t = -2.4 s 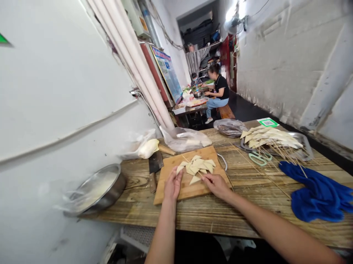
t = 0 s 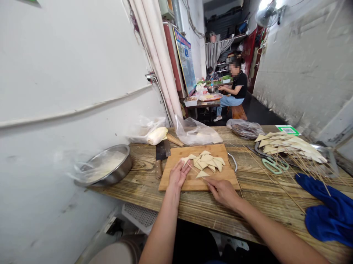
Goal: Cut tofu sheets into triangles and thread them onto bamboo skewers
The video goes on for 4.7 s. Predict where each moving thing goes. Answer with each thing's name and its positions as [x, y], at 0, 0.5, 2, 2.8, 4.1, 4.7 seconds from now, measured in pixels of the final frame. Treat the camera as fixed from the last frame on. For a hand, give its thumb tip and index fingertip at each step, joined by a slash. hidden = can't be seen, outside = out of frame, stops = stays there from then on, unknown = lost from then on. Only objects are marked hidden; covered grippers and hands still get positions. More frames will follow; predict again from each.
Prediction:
bamboo skewer with tofu triangle: [201, 175] [201, 174] [200, 174] [200, 174] [208, 167] [198, 177]
tofu sheet triangle: [185, 160] [187, 161] [187, 163] [187, 163] [196, 167] [182, 164]
left hand: [184, 163]/[182, 160] [186, 163]/[185, 160] [185, 162]/[186, 161] [186, 162]/[188, 161] [197, 169]/[197, 168] [180, 163]/[181, 161]
right hand: [210, 185]/[204, 179] [210, 184]/[205, 179] [210, 186]/[203, 178] [210, 184]/[203, 177] [215, 177]/[211, 175] [209, 186]/[204, 182]

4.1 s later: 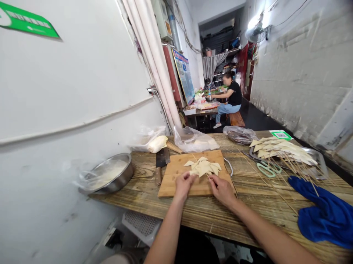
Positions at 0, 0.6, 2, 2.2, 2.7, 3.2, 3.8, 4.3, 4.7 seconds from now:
bamboo skewer with tofu triangle: [204, 172] [196, 182] stops
tofu sheet triangle: [194, 172] [180, 169] [181, 169] [181, 169] [181, 170] [183, 170] stops
left hand: [195, 174]/[194, 173] [178, 169]/[180, 167] [179, 169]/[180, 168] [179, 169]/[180, 168] [179, 169]/[180, 168] [181, 169]/[182, 169] stops
right hand: [211, 181]/[207, 179] [206, 190]/[201, 187] [206, 189]/[201, 187] [206, 190]/[201, 186] [207, 190]/[201, 187] [207, 190]/[201, 187] [206, 189]/[202, 186] stops

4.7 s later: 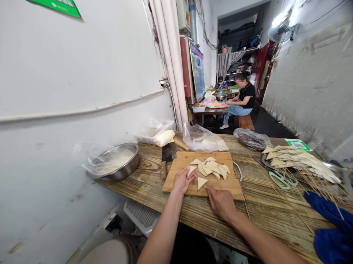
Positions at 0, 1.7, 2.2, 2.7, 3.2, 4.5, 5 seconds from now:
bamboo skewer with tofu triangle: [201, 181] [212, 171] [206, 177] [203, 179] stops
tofu sheet triangle: [191, 169] [208, 166] [201, 171] [198, 174] stops
left hand: [190, 168]/[191, 168] [202, 163]/[199, 163] [190, 163]/[188, 160] [186, 162]/[188, 161] [187, 163]/[189, 162] [191, 163]/[191, 162] [192, 163]/[192, 162]
right hand: [210, 192]/[207, 188] [220, 184]/[217, 179] [215, 188]/[211, 184] [212, 190]/[208, 187] [212, 189]/[207, 185] [211, 188]/[206, 183] [210, 187]/[206, 183]

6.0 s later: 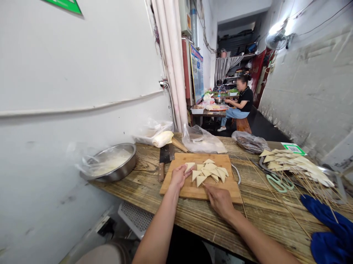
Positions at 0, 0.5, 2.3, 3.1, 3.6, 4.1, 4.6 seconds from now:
bamboo skewer with tofu triangle: [200, 179] [200, 179] [292, 158] stops
tofu sheet triangle: [195, 175] [196, 174] [291, 154] hidden hidden hidden hidden
tofu sheet triangle: [190, 166] [191, 167] [285, 149] hidden hidden hidden hidden
left hand: [188, 165]/[188, 165] [190, 165]/[191, 166] [194, 169]/[193, 168] [195, 169]/[194, 168] [214, 179]/[215, 169] [227, 182]/[225, 176] [220, 175]/[220, 173]
right hand: [209, 192]/[204, 185] [209, 191]/[204, 184] [307, 168]/[304, 173] [254, 177]/[254, 179] [250, 199]/[248, 195] [258, 196]/[255, 191] [263, 198]/[260, 195]

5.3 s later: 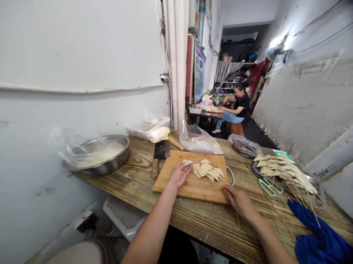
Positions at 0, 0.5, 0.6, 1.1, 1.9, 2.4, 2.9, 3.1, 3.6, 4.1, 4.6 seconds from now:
bamboo skewer: [226, 188] [205, 176] [200, 172] [196, 177] [196, 178] [196, 178] [196, 181] stops
right hand: [226, 190]/[221, 191] [212, 188]/[212, 184] [208, 183]/[207, 180] [207, 193]/[201, 183] [206, 193]/[200, 183] [206, 192]/[200, 182] [203, 191]/[199, 183] [203, 192]/[198, 183] stops

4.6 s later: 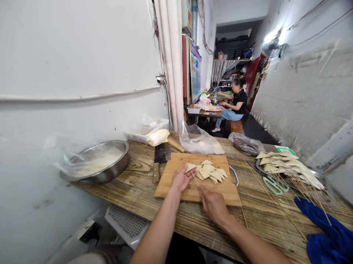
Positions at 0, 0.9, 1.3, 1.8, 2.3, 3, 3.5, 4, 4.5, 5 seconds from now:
bamboo skewer: [197, 183] [196, 182] [196, 181] [196, 181] [196, 181] [200, 181] [209, 175] [213, 176] [201, 178] [196, 179]
tofu sheet triangle: [191, 167] [191, 167] [190, 167] [190, 168] [191, 168] [198, 173] [204, 171] [210, 174] [203, 178] [199, 183]
left hand: [188, 166]/[190, 165] [189, 166]/[190, 166] [187, 165]/[189, 164] [187, 165]/[190, 165] [188, 165]/[191, 165] [196, 169]/[199, 169] [203, 174]/[201, 168] [206, 175]/[206, 174] [182, 164]/[185, 161] [181, 163]/[184, 160]
right hand: [204, 196]/[199, 186] [204, 195]/[199, 185] [203, 195]/[198, 185] [203, 196]/[198, 186] [204, 197]/[198, 186] [205, 193]/[201, 181] [214, 181]/[211, 175] [219, 180]/[215, 175] [208, 190]/[204, 184] [205, 194]/[200, 188]

